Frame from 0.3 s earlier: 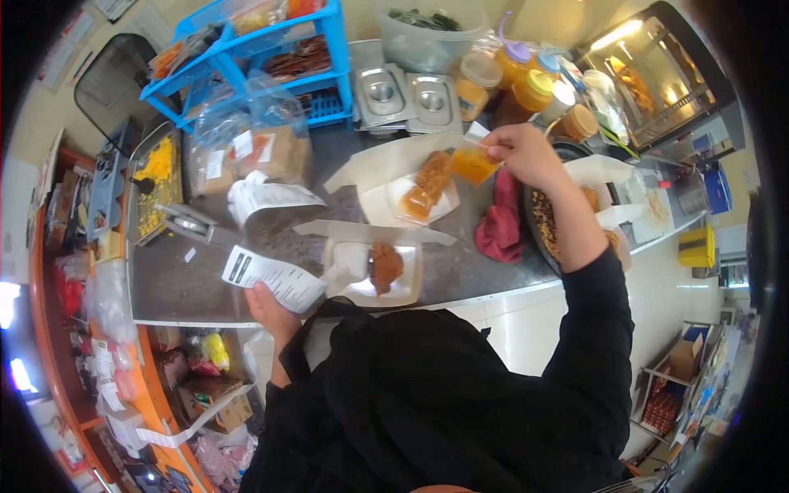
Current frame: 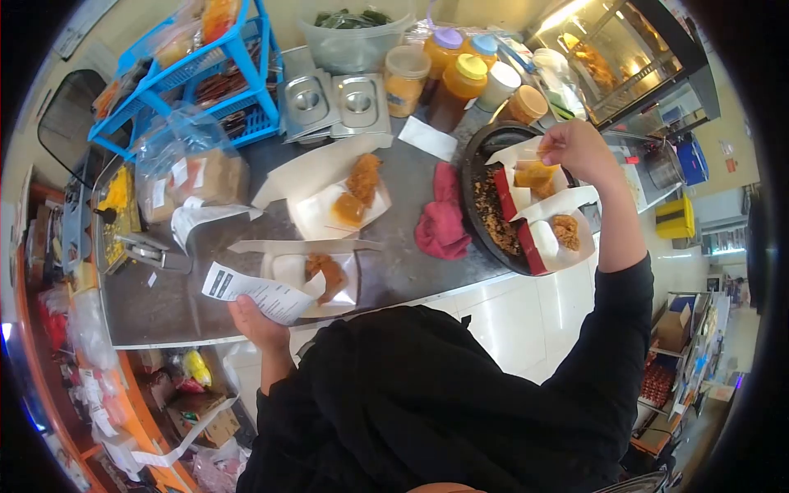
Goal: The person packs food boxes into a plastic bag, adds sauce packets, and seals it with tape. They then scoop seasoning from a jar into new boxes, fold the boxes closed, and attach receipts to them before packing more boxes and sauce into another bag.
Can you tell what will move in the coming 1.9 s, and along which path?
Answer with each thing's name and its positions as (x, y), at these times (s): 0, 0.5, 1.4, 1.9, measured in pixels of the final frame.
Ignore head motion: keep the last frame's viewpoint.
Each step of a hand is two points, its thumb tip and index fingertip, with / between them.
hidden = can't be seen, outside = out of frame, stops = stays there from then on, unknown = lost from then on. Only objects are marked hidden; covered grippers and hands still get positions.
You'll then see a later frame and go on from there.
white printed receipt: (261, 293) (318, 276) (150, 353) (136, 345)
orange sauce packet: (535, 175) (597, 231) hidden hidden
left hand: (238, 298)/(240, 280) (297, 277)/(290, 257) (142, 362)/(140, 349) (129, 354)/(130, 343)
right hand: (550, 158)/(548, 149) (618, 217)/(612, 214) (128, 157)/(121, 154) (134, 136)/(139, 129)

